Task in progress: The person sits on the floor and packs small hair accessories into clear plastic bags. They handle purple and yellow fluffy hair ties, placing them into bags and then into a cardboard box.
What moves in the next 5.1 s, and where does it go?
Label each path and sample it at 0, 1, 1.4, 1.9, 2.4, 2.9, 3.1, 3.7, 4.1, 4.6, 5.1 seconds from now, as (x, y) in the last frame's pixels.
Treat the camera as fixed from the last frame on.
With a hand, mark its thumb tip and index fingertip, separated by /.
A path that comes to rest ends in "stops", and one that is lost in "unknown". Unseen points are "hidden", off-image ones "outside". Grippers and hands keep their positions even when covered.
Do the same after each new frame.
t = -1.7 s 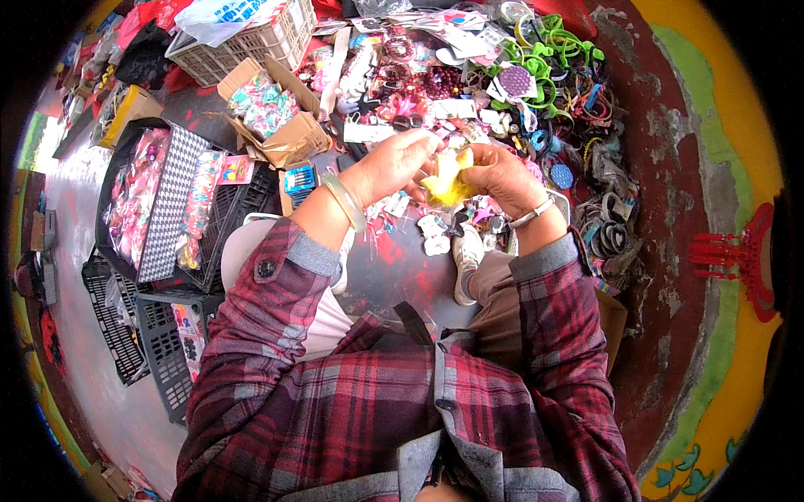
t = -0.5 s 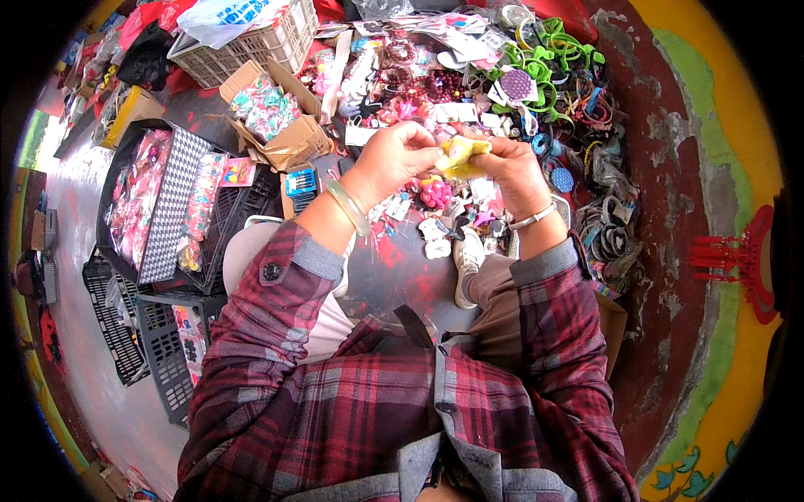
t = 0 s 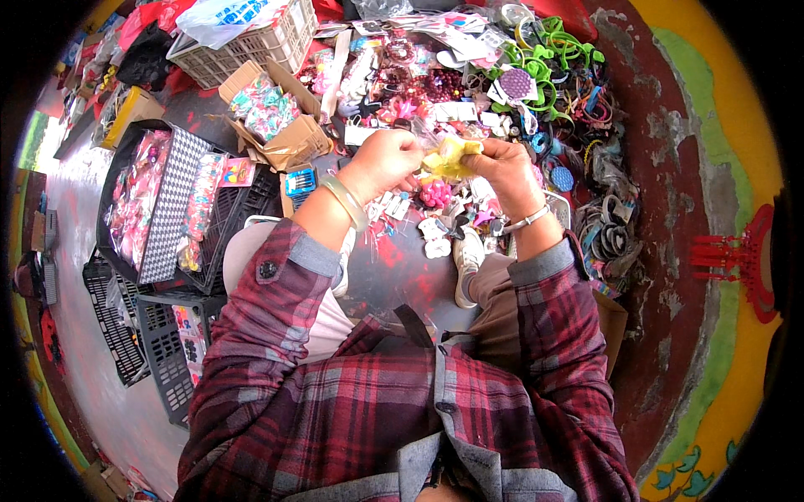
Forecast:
yellow fluffy hair tie: (451, 157) (459, 155) (460, 160) (462, 157) (459, 157) (460, 157) (461, 155) (453, 160) (453, 159) (457, 167) (464, 137)
small clear plastic bag: (428, 141) (441, 148) (444, 151) (446, 149) (444, 141) (445, 145) (445, 145) (443, 143) (445, 146) (448, 149) (427, 127)
left hand: (425, 154)/(423, 164) (440, 157)/(434, 165) (440, 162)/(436, 163) (444, 158)/(439, 161) (437, 152)/(428, 155) (441, 155)/(433, 159) (446, 162)/(438, 165) (434, 149)/(430, 155) (440, 154)/(436, 161) (448, 160)/(443, 167) (415, 112)/(417, 131)
right hand: (466, 158)/(456, 147) (449, 159)/(454, 147) (457, 149)/(456, 142) (457, 150)/(459, 144) (456, 156)/(462, 149) (456, 158)/(464, 147) (451, 163)/(464, 147) (460, 164)/(460, 150) (453, 165)/(456, 152) (443, 178)/(441, 167) (466, 137)/(456, 138)

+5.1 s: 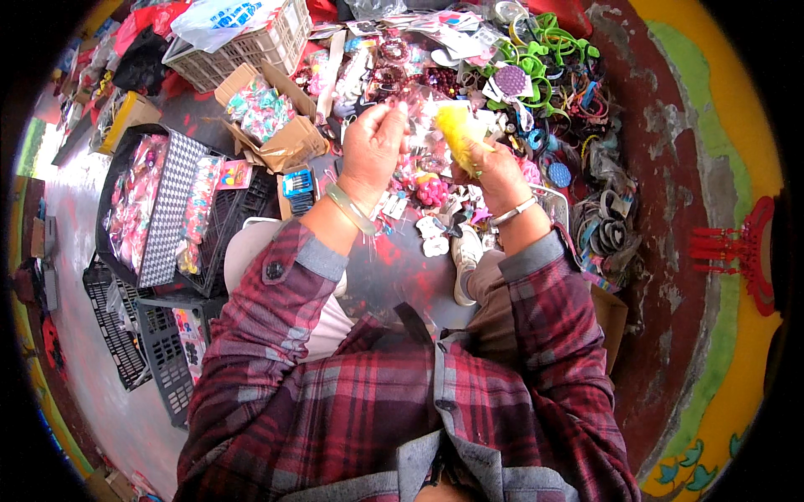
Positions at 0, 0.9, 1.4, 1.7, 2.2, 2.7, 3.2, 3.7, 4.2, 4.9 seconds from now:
yellow fluffy hair tie: (459, 134) (426, 127) (425, 132) (426, 119) (431, 125) (434, 135) (458, 144) (458, 173) (454, 157) (443, 170)
small clear plastic bag: (421, 125) (385, 112) (395, 105) (410, 100) (402, 106) (417, 120) (448, 144) (451, 170) (454, 152) (444, 161)
left hand: (408, 110)/(411, 130) (388, 103)/(412, 102) (422, 114)/(433, 107) (439, 134)/(453, 121) (446, 162)/(465, 151) (458, 183)/(470, 179) (447, 143)/(450, 142) (452, 150)/(460, 153) (442, 134)/(445, 139) (443, 132)/(454, 131)
right hand: (460, 135)/(451, 135) (442, 144)/(468, 127) (447, 143)/(450, 142) (453, 140)/(452, 136) (453, 144)/(453, 123) (446, 155)/(440, 132) (472, 149)/(468, 141) (476, 168)/(472, 150) (481, 138)/(484, 120) (459, 148)/(450, 135)

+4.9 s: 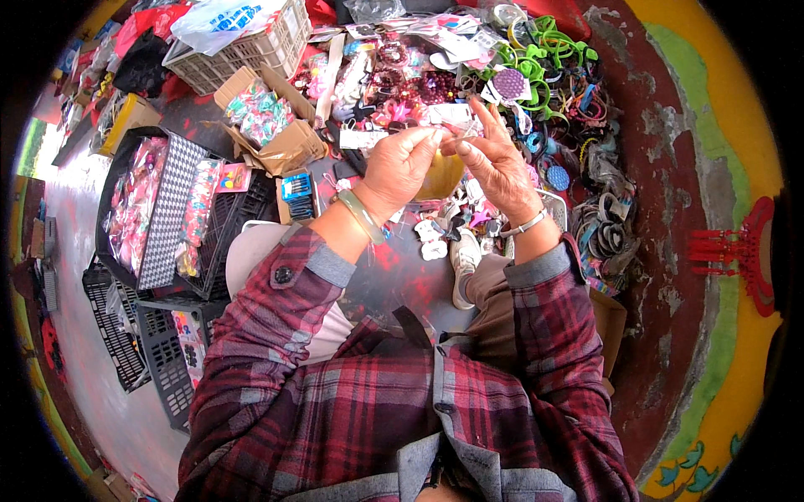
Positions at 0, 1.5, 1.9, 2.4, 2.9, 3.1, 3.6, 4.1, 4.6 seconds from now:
yellow fluffy hair tie: (440, 174) (445, 166) (448, 169) (435, 158) (440, 171) (441, 185) (445, 186) (442, 178) (443, 179)
left hand: (439, 136)/(450, 135) (438, 136)/(453, 132) (433, 131)/(452, 132) (418, 120)/(438, 120) (439, 136)/(454, 131) (449, 146)/(462, 141) (445, 146)/(459, 144) (439, 138)/(459, 143) (436, 131)/(458, 136)
right hand: (455, 152)/(447, 139) (460, 140)/(453, 137) (482, 131)/(471, 136) (478, 135)/(479, 115) (458, 153)/(460, 141) (454, 163)/(459, 160) (458, 156)/(465, 153) (462, 151)/(474, 152) (464, 146)/(479, 127)

